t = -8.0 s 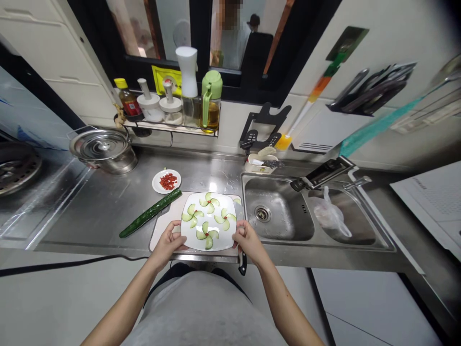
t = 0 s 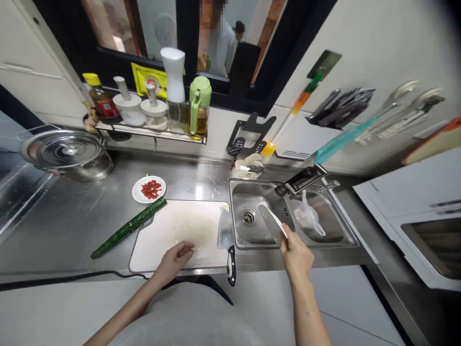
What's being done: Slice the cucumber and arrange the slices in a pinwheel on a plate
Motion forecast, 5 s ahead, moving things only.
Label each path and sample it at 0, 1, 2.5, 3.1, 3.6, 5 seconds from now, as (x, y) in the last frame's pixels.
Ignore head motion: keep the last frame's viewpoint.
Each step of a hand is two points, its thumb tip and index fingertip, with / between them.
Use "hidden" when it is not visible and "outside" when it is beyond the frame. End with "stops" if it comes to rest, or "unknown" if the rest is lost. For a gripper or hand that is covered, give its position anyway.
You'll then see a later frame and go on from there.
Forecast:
white square plate: (274, 221) (204, 186) hidden (202, 187) stops
long green cucumber: (130, 228) (130, 228) (130, 228) (130, 228) (130, 227) (152, 246)
left hand: (192, 251)/(193, 248) (184, 248)/(184, 248) (183, 246)/(184, 247) (181, 219)/(180, 216) (148, 217)/(145, 208) (167, 240)/(172, 227)
right hand: (284, 235)/(282, 225) (212, 183)/(214, 182) unknown

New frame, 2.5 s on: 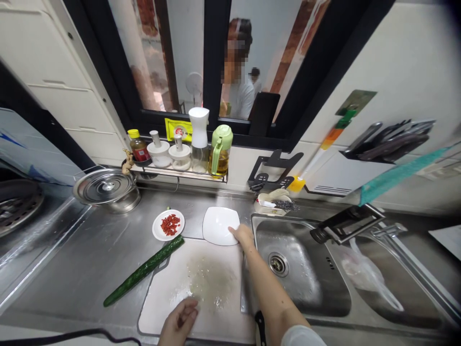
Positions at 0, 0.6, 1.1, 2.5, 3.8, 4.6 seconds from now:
long green cucumber: (145, 271) (145, 271) (143, 272) (162, 299) (159, 311) (158, 306)
black-handled kitchen knife: (252, 304) (252, 304) (252, 305) (250, 304) (211, 294) (206, 292)
left hand: (196, 309)/(197, 306) (196, 269)/(195, 263) (161, 259)/(160, 248) (179, 293)/(185, 275) (189, 295)/(196, 279) (186, 289)/(194, 276)

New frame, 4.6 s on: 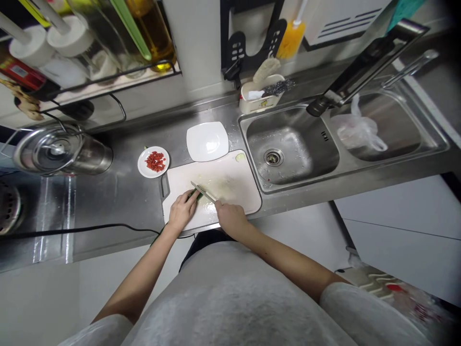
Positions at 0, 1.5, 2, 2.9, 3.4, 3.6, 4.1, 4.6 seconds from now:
long green cucumber: (177, 217) (182, 210) (182, 209) (177, 221) (172, 221) stops
black-handled kitchen knife: (210, 197) (207, 188) (208, 189) (210, 192) (224, 192) (225, 194) (228, 196) (236, 198)
thin cucumber slice: hidden hidden hidden hidden (210, 182) (210, 183) (209, 182) (221, 169)
left hand: (195, 201)/(199, 190) (193, 199)/(199, 188) (193, 199)/(199, 188) (196, 201)/(198, 189) (194, 185)/(193, 175) (203, 182)/(206, 176) (205, 180)/(204, 180) (220, 168)/(218, 164)

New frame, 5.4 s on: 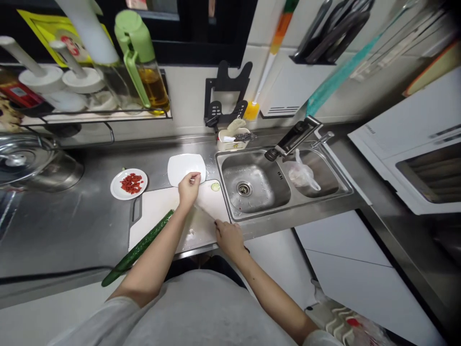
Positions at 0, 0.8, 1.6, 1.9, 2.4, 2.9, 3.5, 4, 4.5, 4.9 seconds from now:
black-handled kitchen knife: (213, 219) (186, 220) (184, 221) (185, 220) (186, 221) (191, 219) (197, 217) (200, 217) (203, 215) (204, 214)
thin cucumber slice: hidden hidden hidden hidden hidden hidden (176, 206) (178, 207) (163, 198) (160, 198)
left hand: (198, 178)/(199, 176) (169, 222)/(173, 213) (170, 221)/(173, 214) (170, 222)/(173, 213) (170, 221)/(173, 213) (170, 221)/(173, 213) (172, 209)/(171, 200) (178, 209)/(178, 203) (157, 199)/(158, 195) (156, 199)/(156, 196)
right hand: (218, 228)/(216, 222) (190, 230)/(192, 230) stops

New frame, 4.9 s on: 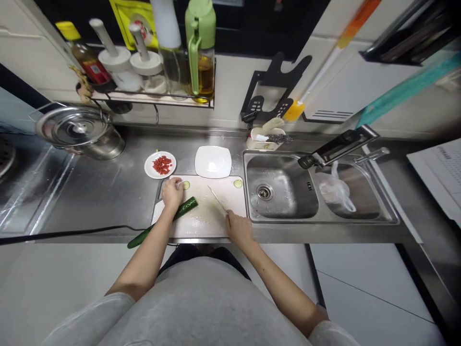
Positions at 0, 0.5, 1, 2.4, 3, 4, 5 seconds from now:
black-handled kitchen knife: (224, 209) (208, 211) (207, 212) (209, 214) (209, 213) (219, 208) (230, 215)
thin cucumber slice: hidden hidden hidden hidden hidden (198, 192) (184, 185)
left hand: (182, 184)/(182, 182) (190, 204)/(194, 199) (190, 205)/(194, 199) (191, 205)/(194, 200) (190, 204)/(194, 199) (185, 197)/(187, 191) (179, 186)/(179, 183)
right hand: (228, 216)/(227, 213) (212, 221)/(213, 221) (211, 223)/(212, 223) (214, 223)/(212, 223) (212, 222)/(211, 222) (220, 219)/(221, 208) (231, 225)/(232, 213)

